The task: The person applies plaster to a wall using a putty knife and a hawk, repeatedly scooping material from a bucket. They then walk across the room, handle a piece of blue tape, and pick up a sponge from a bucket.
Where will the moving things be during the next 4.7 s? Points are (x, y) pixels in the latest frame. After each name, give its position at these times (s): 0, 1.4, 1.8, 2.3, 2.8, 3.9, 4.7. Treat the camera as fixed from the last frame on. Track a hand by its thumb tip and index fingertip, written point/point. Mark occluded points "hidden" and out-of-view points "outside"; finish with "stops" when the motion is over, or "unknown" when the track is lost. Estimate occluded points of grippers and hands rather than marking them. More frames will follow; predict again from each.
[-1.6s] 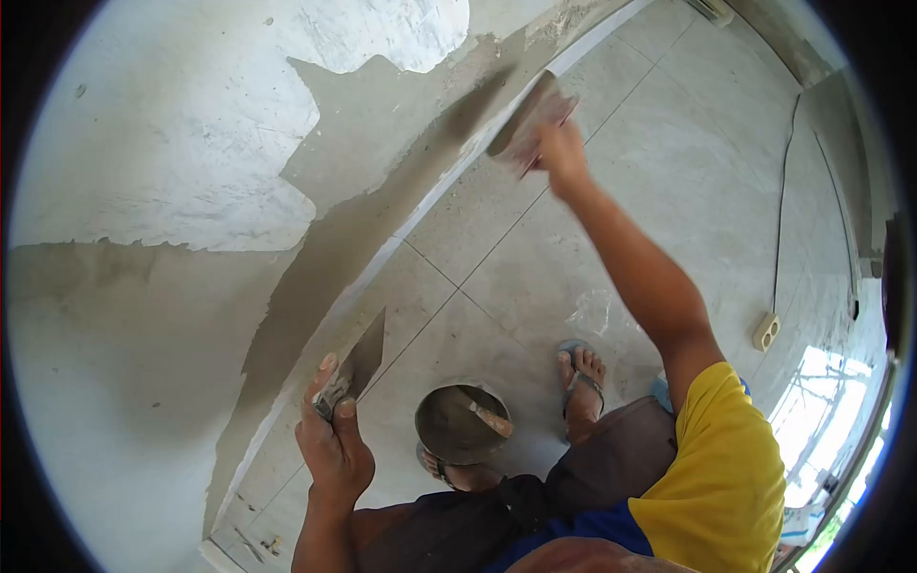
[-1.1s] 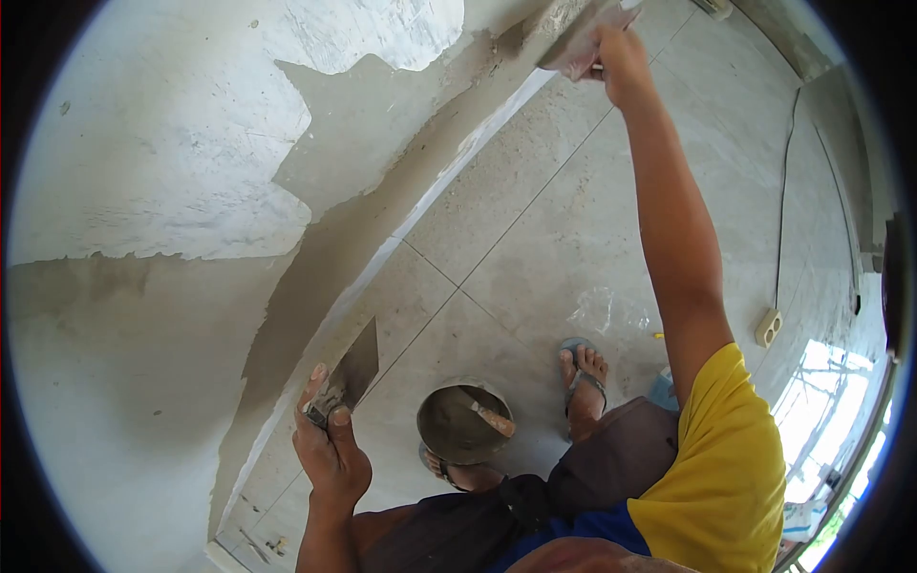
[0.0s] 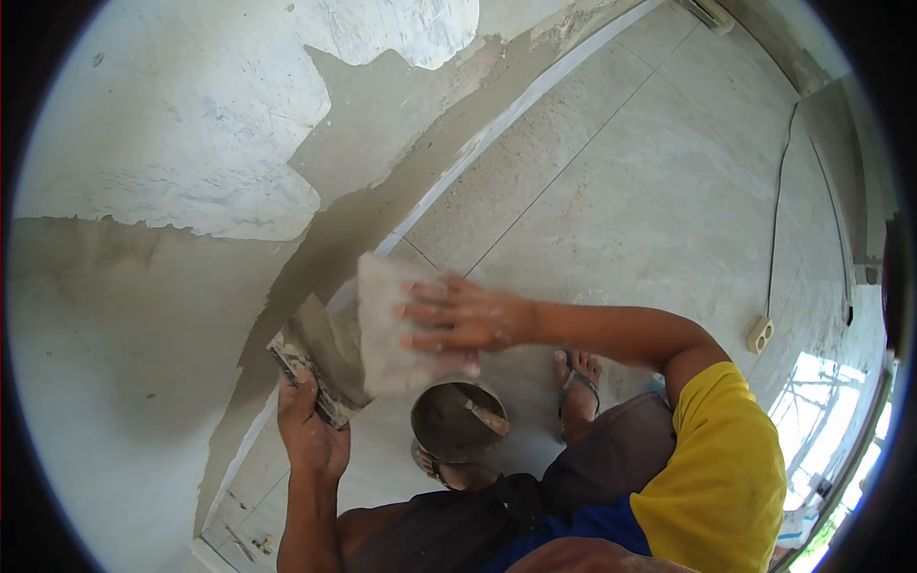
pink plastic plaster spreader: (404, 324) (592, 63) (521, 103) (468, 180) (417, 284) (546, 62) (487, 312)
square metal scraper with black grip: (321, 358) (292, 357) (298, 357) (337, 347) (316, 347) (281, 350) (390, 413)
left hand: (306, 369)/(306, 338) (265, 388)/(245, 361) (271, 390)/(246, 358) (303, 359)/(301, 332) (293, 362)/(295, 329) (260, 383)/(232, 359) (370, 400)/(387, 404)
right hand: (455, 358)/(411, 342) (595, 65)/(590, 61) (521, 142)/(527, 109) (489, 227)/(474, 202) (463, 307)/(430, 277) (560, 54)/(554, 57) (508, 293)/(490, 291)

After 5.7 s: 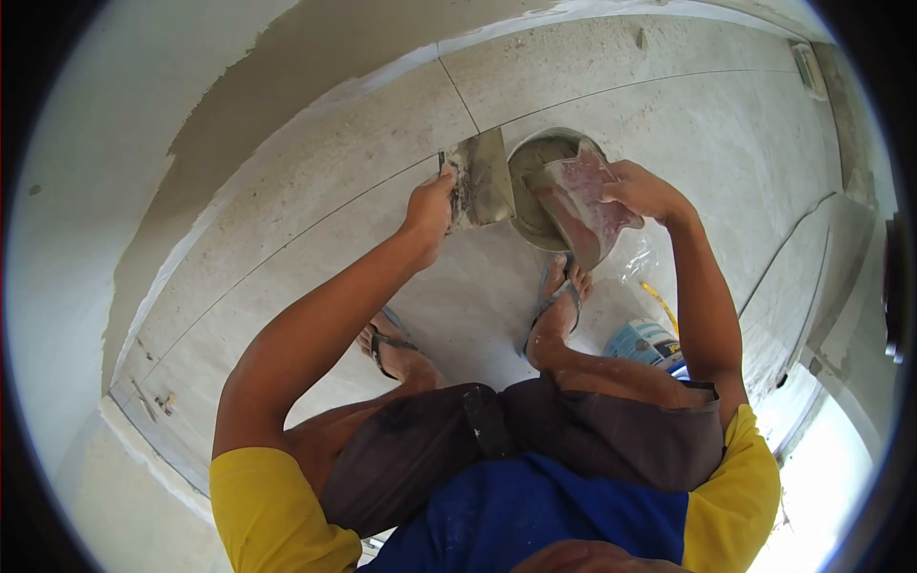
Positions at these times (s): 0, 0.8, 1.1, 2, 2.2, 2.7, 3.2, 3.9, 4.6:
pink plastic plaster spreader: (585, 201) (578, 226) (616, 228) (635, 130) (611, 109) (561, 127) (560, 124) (598, 119) (650, 219)
square metal scraper with black grip: (477, 180) (500, 187) (522, 174) (542, 173) (543, 172) (538, 197) (541, 221) (572, 208) (511, 157)
left hand: (448, 167)/(463, 176) (472, 166)/(487, 177) (515, 171)/(500, 169) (577, 190)/(587, 174) (568, 195)/(582, 182) (562, 221)/(577, 209) (564, 242)/(581, 229) (564, 198)/(574, 179) (496, 142)/(501, 127)
right hand: (607, 193)/(601, 194) (598, 225)/(583, 220) (653, 235)/(629, 219) (668, 147)/(638, 121) (641, 125)/(611, 103) (594, 126)/(564, 115) (593, 126)/(564, 116) (628, 130)/(601, 113) (678, 224)/(670, 222)

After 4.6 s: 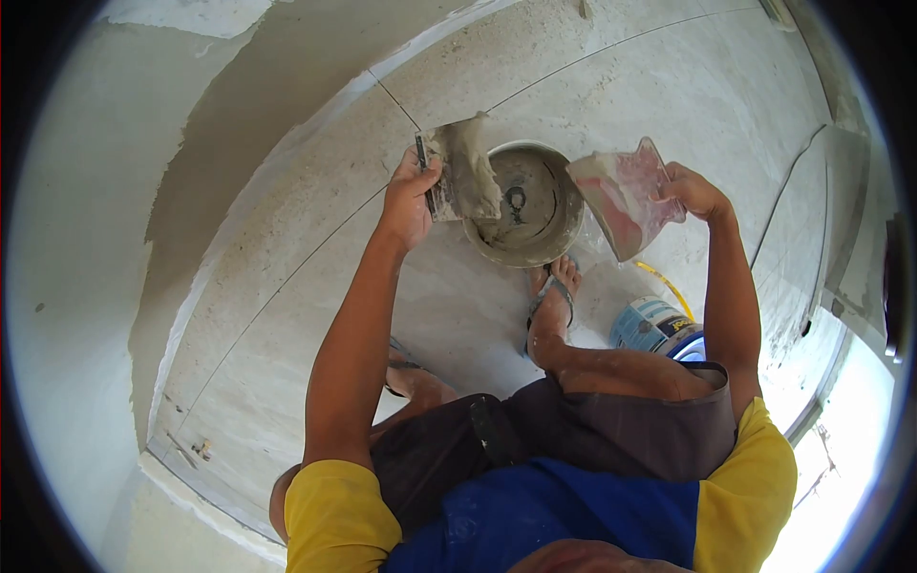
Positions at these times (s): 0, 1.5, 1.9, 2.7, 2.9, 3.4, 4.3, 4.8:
pink plastic plaster spreader: (626, 198) (501, 239) (524, 213) (538, 124) (544, 125) (570, 147) outside outside
square metal scraper with black grip: (460, 169) (448, 180) (447, 179) (470, 150) (458, 144) (406, 112) (291, 266) (271, 419)
left hand: (440, 159)/(445, 140) (429, 171)/(465, 167) (429, 172)/(460, 163) (439, 142)/(463, 128) (435, 135)/(461, 115) (383, 162)/(340, 138) (264, 308)/(260, 271) (213, 471)/(247, 464)
right hand: (656, 197)/(649, 196) (532, 236)/(515, 233) (518, 214)/(504, 201) (604, 157)/(581, 131) (604, 163)/(572, 136) (620, 158)/(595, 143) outside outside

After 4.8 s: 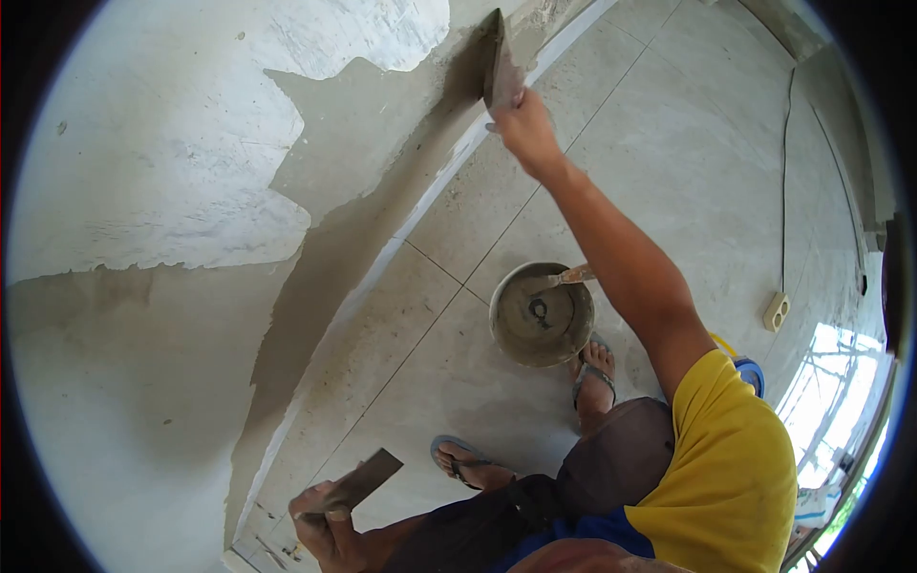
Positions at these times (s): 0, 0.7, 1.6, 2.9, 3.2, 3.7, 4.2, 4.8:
pink plastic plaster spreader: (502, 69) (412, 176) (467, 60) (457, 84) (513, 118) (516, 26) (453, 116) (502, 74)
square metal scraper with black grip: (358, 481) (354, 479) (335, 492) (319, 498) (325, 492) (325, 491) (329, 485) (328, 495)
left hand: (323, 504)/(342, 510) (331, 513)/(309, 476) (311, 524)/(290, 491) (286, 526)/(258, 490) (289, 518)/(263, 483) (289, 517)/(269, 484) (295, 513)/(274, 480) (291, 522)/(267, 490)
right hand: (502, 117)/(498, 89) (442, 225)/(431, 175) (485, 18)/(478, 21) (452, 136)/(465, 83) (509, 160)/(503, 135) (550, 17)/(534, 16) (453, 172)/(462, 119) (522, 57)/(513, 56)

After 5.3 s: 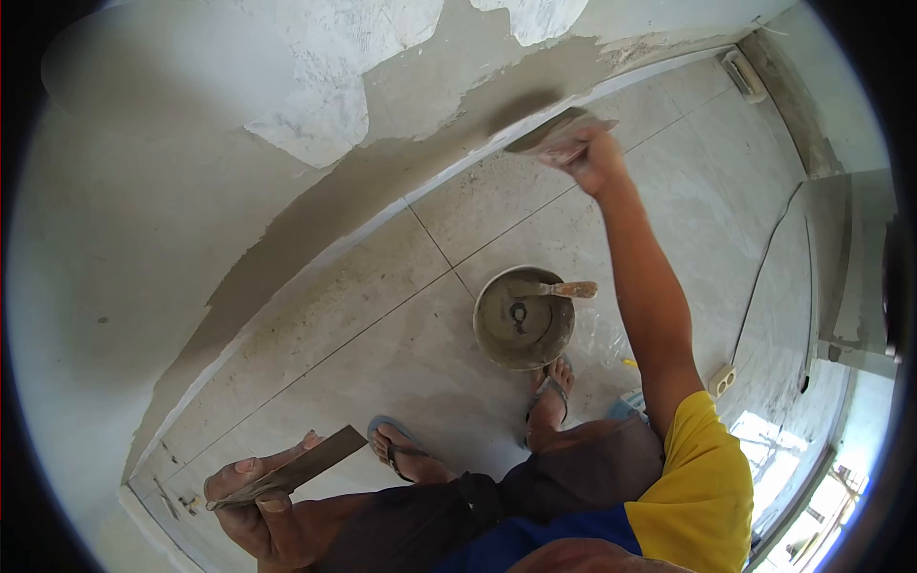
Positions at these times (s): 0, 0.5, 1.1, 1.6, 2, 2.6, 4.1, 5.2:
pink plastic plaster spreader: (556, 135) (592, 55) (519, 85) (599, 83) (474, 136) (358, 323) (454, 172) (490, 124)
square metal scraper with black grip: (298, 467) (291, 478) (281, 495) (272, 486) (273, 488) (290, 360) (224, 385) (237, 388)
left hand: (264, 500)/(236, 452) (264, 518)/(231, 467) (266, 526)/(232, 476) (229, 513)/(200, 469) (227, 513)/(197, 467) (262, 365)/(273, 341) (196, 430)/(164, 381) (207, 442)/(161, 383)
right hand: (578, 130)/(570, 121) (636, 61)/(616, 49) (560, 81)/(543, 80) (586, 111)/(596, 92) (458, 186)/(480, 140) (388, 350)/(352, 311) (441, 235)/(458, 172) (462, 195)/(491, 144)

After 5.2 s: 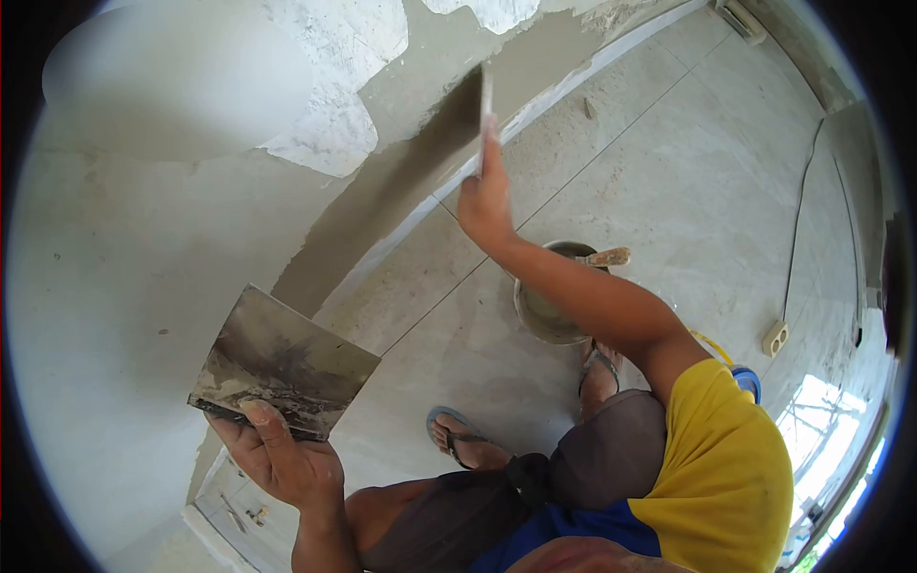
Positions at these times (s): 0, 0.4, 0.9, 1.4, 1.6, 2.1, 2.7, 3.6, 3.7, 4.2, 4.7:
pink plastic plaster spreader: (486, 112) (443, 172) (459, 166) (399, 214) (470, 146) (490, 93) (435, 173) (581, 101) (581, 75) (440, 184) (541, 124)
square metal scraper with black grip: (284, 364) (288, 364) (299, 351) (300, 354) (288, 360) (301, 348) (306, 349) (278, 370) stops
left hand: (256, 409)/(218, 367) (256, 410)/(222, 366) (263, 401)/(236, 355) (259, 404)/(246, 362) (265, 409)/(246, 374) (263, 397)/(248, 351) (265, 397)/(244, 356) (242, 423)/(222, 380) (249, 428)/(231, 380) (252, 408)/(222, 365) (244, 411)/(222, 375)
right hand: (475, 180)/(492, 130) (453, 237)/(459, 180) (461, 225)/(475, 165) (432, 254)/(422, 212) (481, 211)/(484, 161) (488, 153)/(514, 90) (468, 214)/(456, 169) (570, 122)/(577, 101) (574, 108)/(580, 81) (447, 233)/(443, 190) (558, 114)/(547, 112)

